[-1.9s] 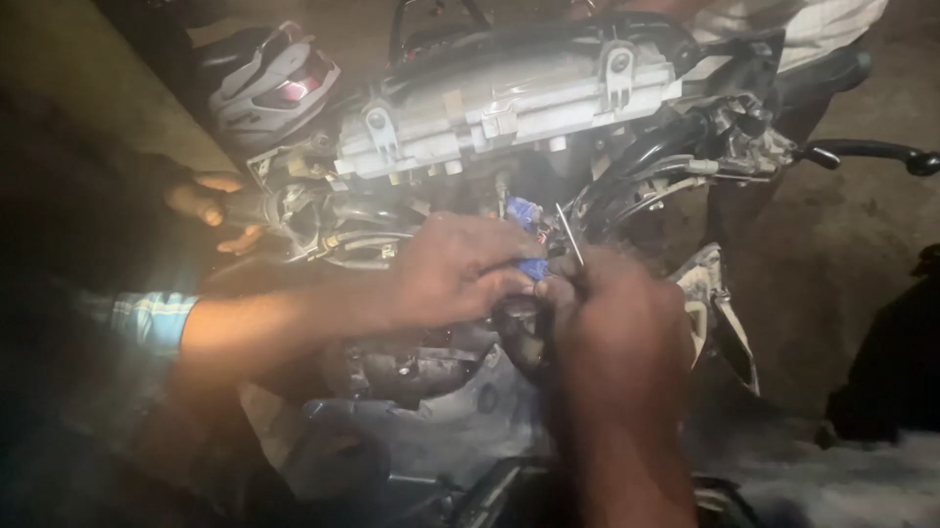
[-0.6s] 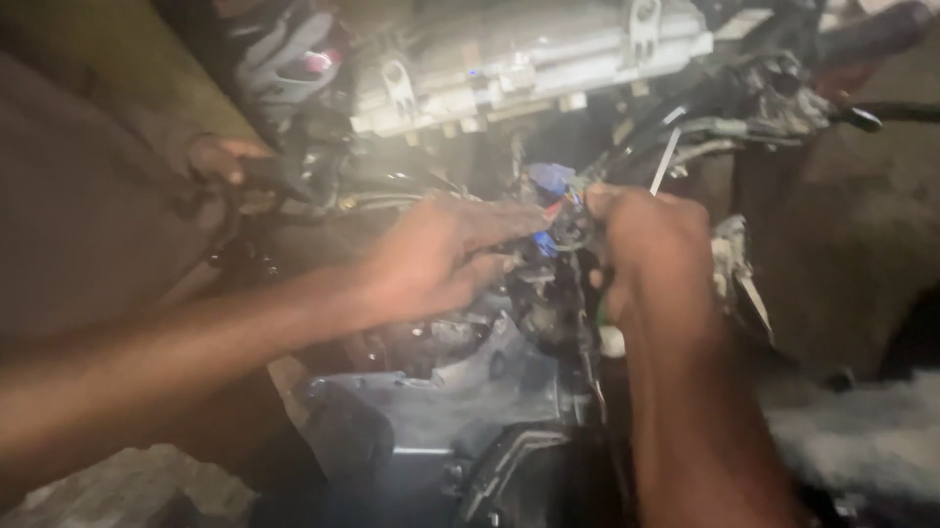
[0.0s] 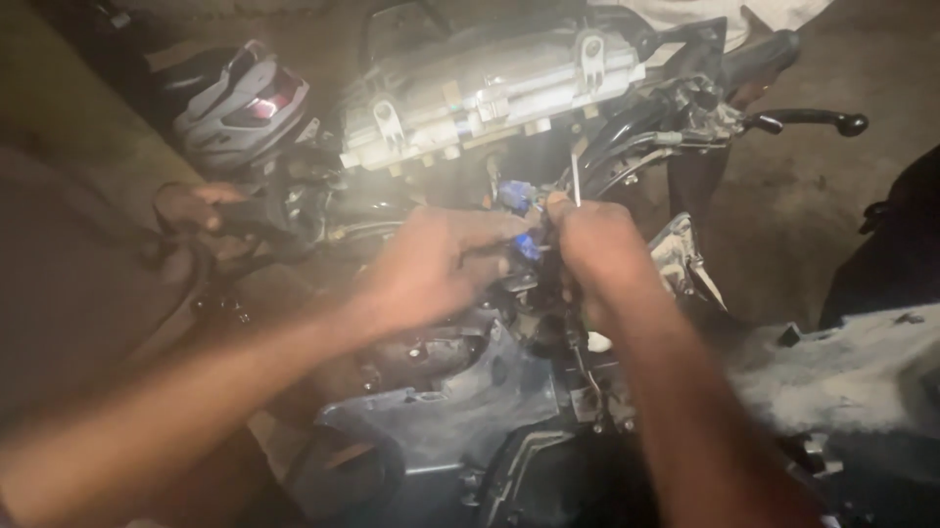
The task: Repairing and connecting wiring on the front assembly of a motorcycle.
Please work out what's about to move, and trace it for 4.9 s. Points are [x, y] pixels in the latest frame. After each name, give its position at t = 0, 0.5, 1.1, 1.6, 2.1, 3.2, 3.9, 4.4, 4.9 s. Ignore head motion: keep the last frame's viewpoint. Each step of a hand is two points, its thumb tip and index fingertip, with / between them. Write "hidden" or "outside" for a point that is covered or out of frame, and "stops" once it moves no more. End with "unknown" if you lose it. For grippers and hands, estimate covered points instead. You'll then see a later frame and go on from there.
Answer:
green-handled screwdriver: [579, 220] [576, 195] [578, 231] [571, 226] [573, 229] [595, 230] [597, 233] [555, 217] [576, 238]
blue wiring connector: [527, 246] [499, 188] [498, 203] stops
left hand: [500, 270]/[536, 227] [503, 197]/[521, 178] [508, 205]/[529, 182] [503, 210]/[530, 191] [507, 210]/[523, 202] [506, 214]/[519, 206] [515, 187]/[532, 189] [489, 218]/[525, 173] [505, 226]/[521, 203]
right hand: [552, 202]/[539, 230] [550, 178]/[535, 198] [556, 201]/[559, 219] [547, 197]/[532, 213] [546, 200]/[560, 229] [545, 200]/[557, 217] [551, 205]/[556, 225] [521, 208]/[534, 186] [535, 218]/[551, 207]

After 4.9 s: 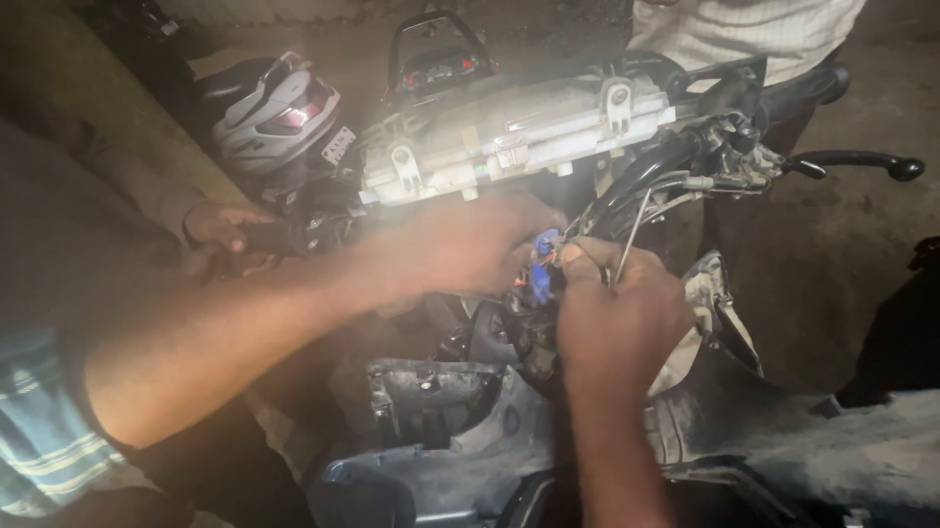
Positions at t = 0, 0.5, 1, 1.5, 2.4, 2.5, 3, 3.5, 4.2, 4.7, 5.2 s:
green-handled screwdriver: [615, 282] [598, 276] [588, 253] [591, 267] [641, 295] [641, 322] [613, 342] [588, 360] [577, 352] [577, 363] [600, 322]
blue wiring connector: [546, 242] [546, 241] [547, 238] [550, 244] [569, 247] [584, 244] [549, 278] [515, 312] [504, 316] [497, 319] [500, 325]
blue wiring connector: [540, 283] [540, 283] [540, 283] [540, 283] [540, 283] [540, 283] [540, 283] [540, 283] [518, 242] [530, 272] [530, 272]
left hand: [539, 263]/[556, 239] [536, 259]/[545, 231] [534, 255]/[544, 231] [539, 265]/[551, 229] [549, 252]/[565, 216] [539, 256]/[568, 194] [522, 292]/[515, 285] [499, 326]/[519, 315] [492, 254]/[484, 277] [528, 340]/[520, 325] [526, 346]/[527, 326]
right hand: [572, 257]/[589, 246] [553, 265]/[578, 243] [561, 247]/[564, 239] [560, 262]/[579, 250] [583, 272]/[593, 258] [581, 289]/[586, 257] [539, 365]/[579, 290] [553, 331]/[554, 329] [546, 306]/[551, 307] [546, 321]/[557, 317] [570, 288]/[575, 292]

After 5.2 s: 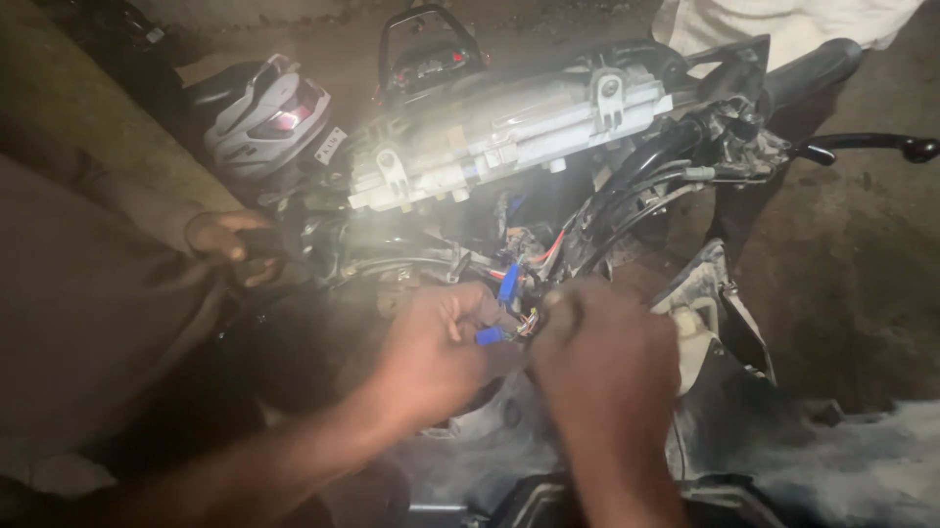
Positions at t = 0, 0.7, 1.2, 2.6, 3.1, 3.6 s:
green-handled screwdriver: [593, 329] [624, 269] [590, 289] [763, 320] [542, 404] [532, 385]
blue wiring connector: [489, 336] [473, 342] hidden [467, 320] [468, 329] [469, 337]
left hand: [517, 357]/[517, 336] [493, 328]/[497, 316] [537, 334]/[537, 339] [519, 317]/[509, 331] [503, 339]/[507, 348] [513, 345]/[509, 349]
right hand: [559, 296]/[565, 300] [595, 254]/[602, 253] [558, 286]/[577, 291] [701, 431]/[762, 400] [534, 395]/[545, 354] [531, 384]/[541, 341]

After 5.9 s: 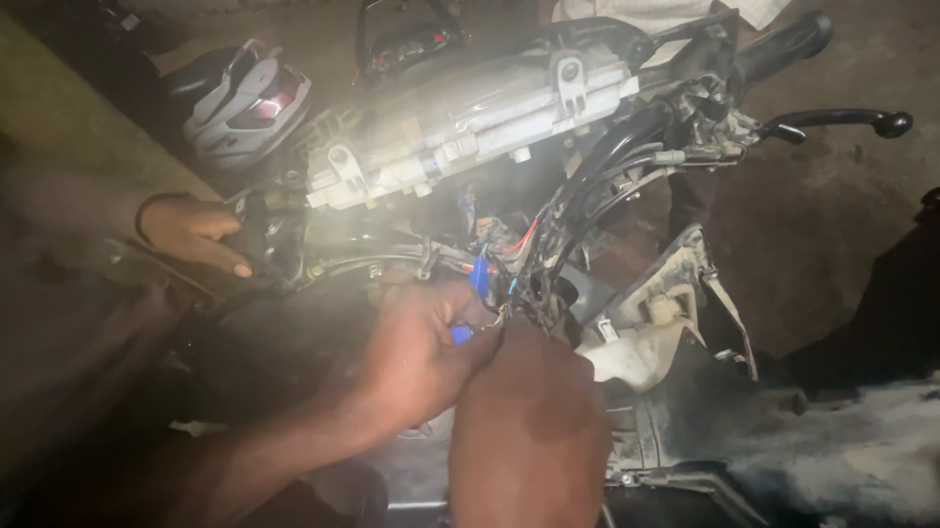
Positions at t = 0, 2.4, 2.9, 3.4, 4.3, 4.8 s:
green-handled screwdriver: hidden hidden hidden [544, 325] [579, 328] [533, 366]
blue wiring connector: [461, 334] [459, 324] [455, 321] [451, 319] [433, 308] [446, 312]
left hand: [495, 330]/[484, 337] [510, 322]/[531, 320] [479, 322]/[488, 321] [491, 330]/[500, 319] [469, 325]/[475, 317] [469, 327]/[466, 329]

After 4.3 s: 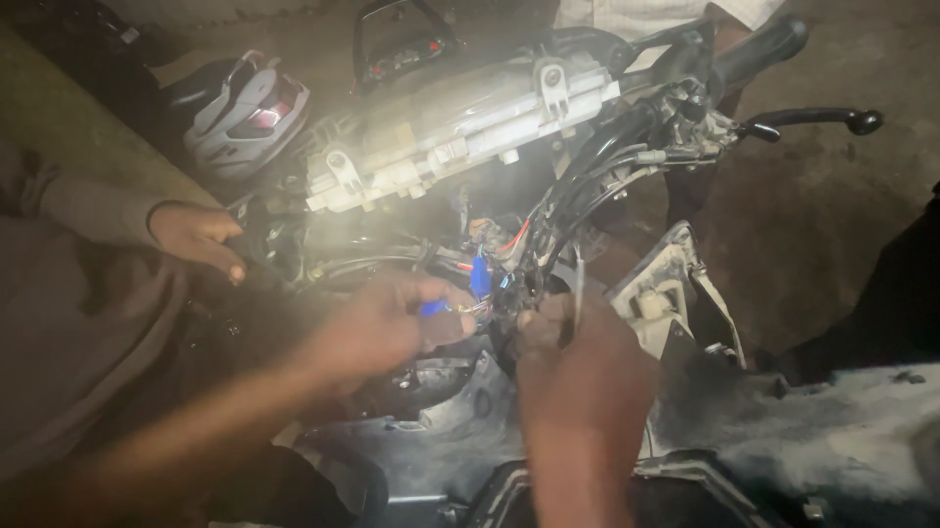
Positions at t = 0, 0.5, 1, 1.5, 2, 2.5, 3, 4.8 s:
green-handled screwdriver: [576, 326] [531, 364] [532, 361] [512, 374] [535, 360] [483, 420] [495, 433] hidden
blue wiring connector: [433, 308] [446, 311] [451, 312] [457, 314] [454, 328] [468, 335] [464, 331] hidden
left hand: [469, 324]/[475, 316] [468, 325]/[466, 328] [460, 312]/[469, 312] [477, 339]/[482, 311] [459, 344]/[471, 326] [457, 340]/[487, 327] [458, 346]/[487, 329] [443, 331]/[468, 326]
right hand: [534, 312]/[549, 316] [496, 323]/[485, 324] [488, 307]/[484, 316] [511, 308]/[501, 304] [497, 326]/[497, 323] [477, 397]/[472, 379] [483, 382]/[460, 392] unknown

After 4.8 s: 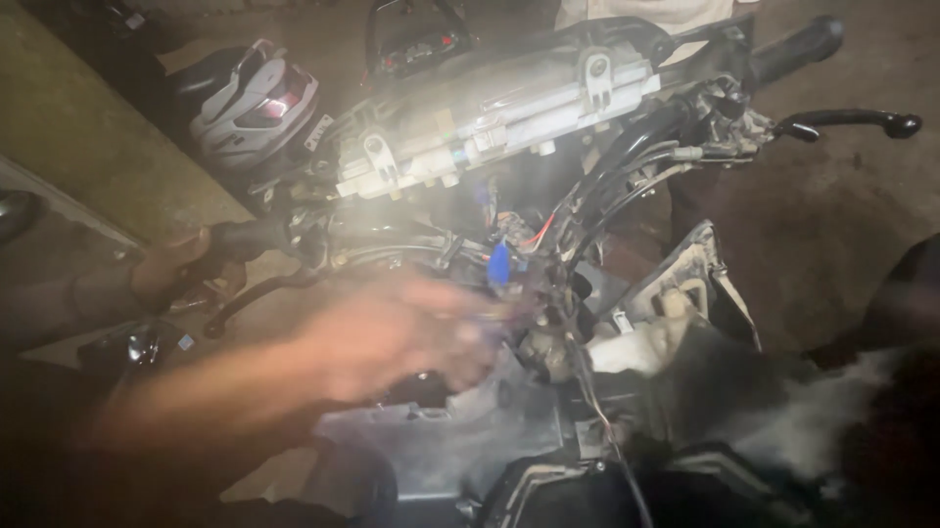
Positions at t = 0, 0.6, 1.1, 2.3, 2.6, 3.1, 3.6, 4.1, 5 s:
green-handled screwdriver: hidden [572, 347] [822, 215] [620, 303] [596, 242] [650, 271] [657, 282] [644, 268] [619, 264]
blue wiring connector: hidden [487, 311] [454, 285] [483, 215] hidden hidden hidden hidden [595, 196]
blue wiring connector: [499, 264] [499, 264] [499, 264] [499, 264] hidden hidden hidden [492, 238] hidden
left hand: [469, 320]/[491, 317] [480, 318]/[506, 311] [446, 291]/[469, 289] [482, 184]/[472, 246] [563, 196]/[547, 235] [527, 261]/[536, 232] [514, 261]/[528, 237] [528, 251]/[521, 223] [512, 223]/[515, 227]

